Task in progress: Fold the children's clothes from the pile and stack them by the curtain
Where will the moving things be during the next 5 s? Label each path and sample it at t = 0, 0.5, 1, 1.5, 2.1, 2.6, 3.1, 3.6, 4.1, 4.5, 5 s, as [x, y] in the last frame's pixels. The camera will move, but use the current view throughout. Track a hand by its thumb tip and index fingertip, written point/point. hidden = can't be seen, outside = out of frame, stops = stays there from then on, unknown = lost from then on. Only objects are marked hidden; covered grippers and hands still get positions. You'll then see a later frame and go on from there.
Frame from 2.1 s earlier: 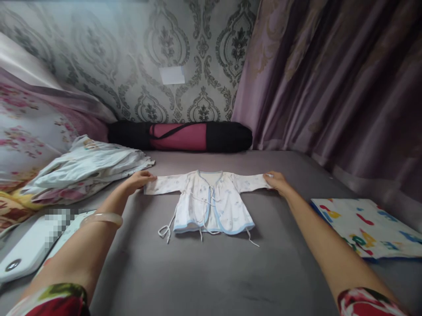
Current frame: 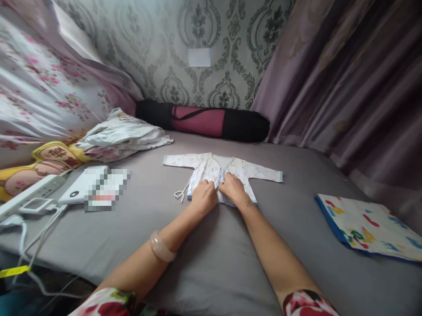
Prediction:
left hand: [213, 192]/[212, 191] [214, 189]/[214, 193] [222, 188]/[225, 191] [226, 201]/[228, 207] [198, 195]/[201, 190] [195, 194]/[197, 195] [192, 192]/[196, 190] [190, 195]/[195, 191] [193, 193]/[199, 186] [189, 193]/[194, 189] [181, 191]/[180, 189]
right hand: [225, 183]/[226, 179] [228, 186]/[224, 184] [226, 177]/[223, 171] [222, 178]/[219, 172] [223, 162]/[220, 163] [219, 167]/[219, 168] [218, 164]/[218, 163] [222, 161]/[222, 160] [201, 163]/[203, 156] [200, 163]/[204, 156] [198, 175]/[200, 166]

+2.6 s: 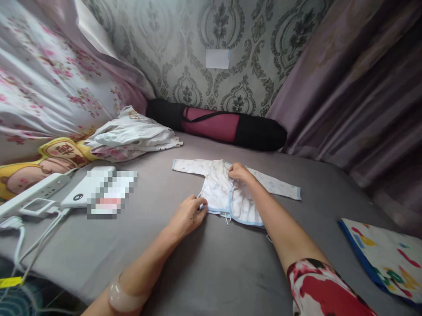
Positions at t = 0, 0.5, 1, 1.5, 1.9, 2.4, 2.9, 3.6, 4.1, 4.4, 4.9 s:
left hand: [206, 208]/[207, 208] [202, 205]/[206, 202] [200, 208]/[204, 203] [203, 207]/[210, 198] [199, 206]/[204, 201] [190, 201]/[189, 200] [187, 192]/[186, 193] [213, 167]/[213, 166] [225, 189]/[225, 192] [231, 202]/[225, 202] [233, 181]/[230, 184]
right hand: [230, 177]/[229, 177] [230, 173]/[229, 172] [234, 170]/[233, 169] [211, 171]/[214, 163] [211, 171]/[214, 163] [209, 186]/[211, 175] [202, 209]/[202, 195] [262, 179]/[257, 176] [265, 186]/[260, 187] [260, 194]/[258, 189] [258, 202]/[263, 208]

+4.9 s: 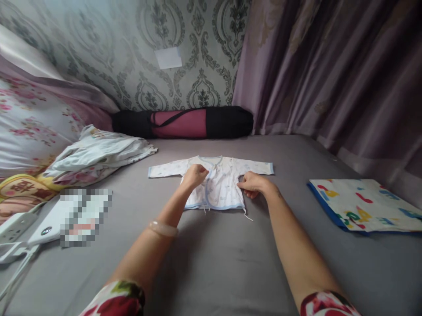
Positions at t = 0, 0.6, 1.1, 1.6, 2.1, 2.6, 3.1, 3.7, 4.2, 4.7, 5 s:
left hand: [208, 173]/[207, 177] [210, 169]/[209, 172] [205, 170]/[207, 168] [225, 173]/[224, 165] [221, 191]/[221, 185] [215, 200]/[216, 187] [213, 200]/[218, 190] [217, 203]/[218, 188] [215, 204]/[215, 188] [210, 203]/[213, 188] [207, 200]/[211, 188]
right hand: [236, 186]/[241, 191] [238, 194]/[244, 196] [240, 194]/[245, 197] [241, 196]/[246, 197] [238, 196]/[244, 199] [242, 195]/[243, 191] [244, 194]/[241, 192] [215, 176]/[219, 167] [215, 162]/[219, 156] [214, 186]/[215, 173] [213, 201]/[212, 185]

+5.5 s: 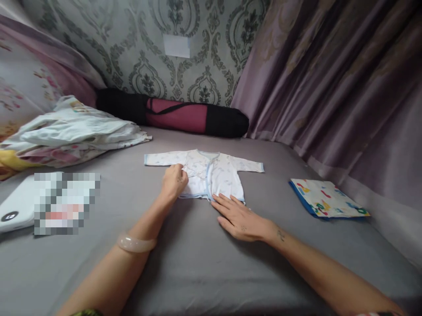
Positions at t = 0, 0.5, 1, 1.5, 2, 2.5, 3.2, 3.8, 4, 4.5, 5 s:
left hand: [181, 172]/[183, 168] [185, 184]/[179, 178] [184, 185]/[180, 182] [180, 186]/[179, 188] [176, 182]/[176, 186] [177, 174]/[178, 173] [198, 187]/[198, 177] [201, 176]/[201, 172] [214, 168]/[215, 165] [232, 164]/[232, 160] [237, 169]/[232, 158]
right hand: [219, 219]/[210, 203] [193, 186]/[194, 175] [182, 158]/[188, 154] [183, 157]/[189, 152] [178, 187]/[184, 173] [199, 178]/[203, 164] [215, 164]/[214, 169] [259, 165]/[263, 165] [258, 166]/[259, 166] [260, 159]/[257, 159] [261, 152]/[259, 150]

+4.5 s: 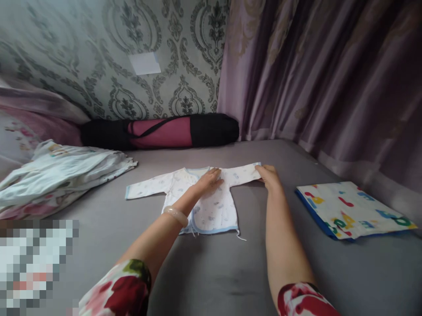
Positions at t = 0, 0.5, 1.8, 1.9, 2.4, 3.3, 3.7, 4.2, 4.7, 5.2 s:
left hand: [222, 181]/[223, 174] [230, 185]/[224, 170] [196, 190]/[195, 176] [193, 189]/[189, 173] [197, 190]/[201, 181] [180, 196]/[184, 186] [163, 189]/[166, 181] [152, 188]/[155, 182] [137, 191]/[134, 186] [133, 192]/[128, 192]
right hand: [255, 168]/[253, 169] [254, 161]/[251, 159] [219, 162]/[215, 157] [225, 160]/[224, 155] [212, 178]/[217, 169] [205, 173]/[216, 167] [204, 175]/[217, 168] [194, 176]/[205, 168] [194, 176]/[201, 167] [178, 182]/[184, 172]

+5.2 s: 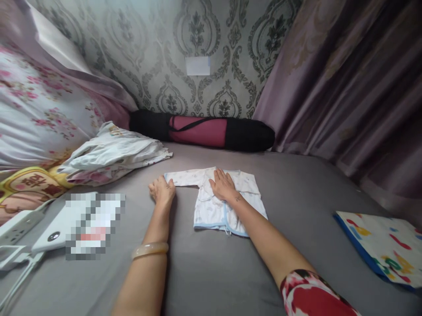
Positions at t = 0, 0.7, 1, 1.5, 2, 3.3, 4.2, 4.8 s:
left hand: [170, 180]/[164, 179] [172, 179]/[173, 176] [166, 174]/[169, 170] [167, 178]/[168, 171] unknown
right hand: [211, 180]/[215, 171] [210, 167]/[208, 168] [203, 169]/[202, 169] [204, 168]/[203, 165] [193, 180]/[194, 171] [246, 173]/[237, 173] [244, 171]/[240, 170] [222, 185]/[222, 175]

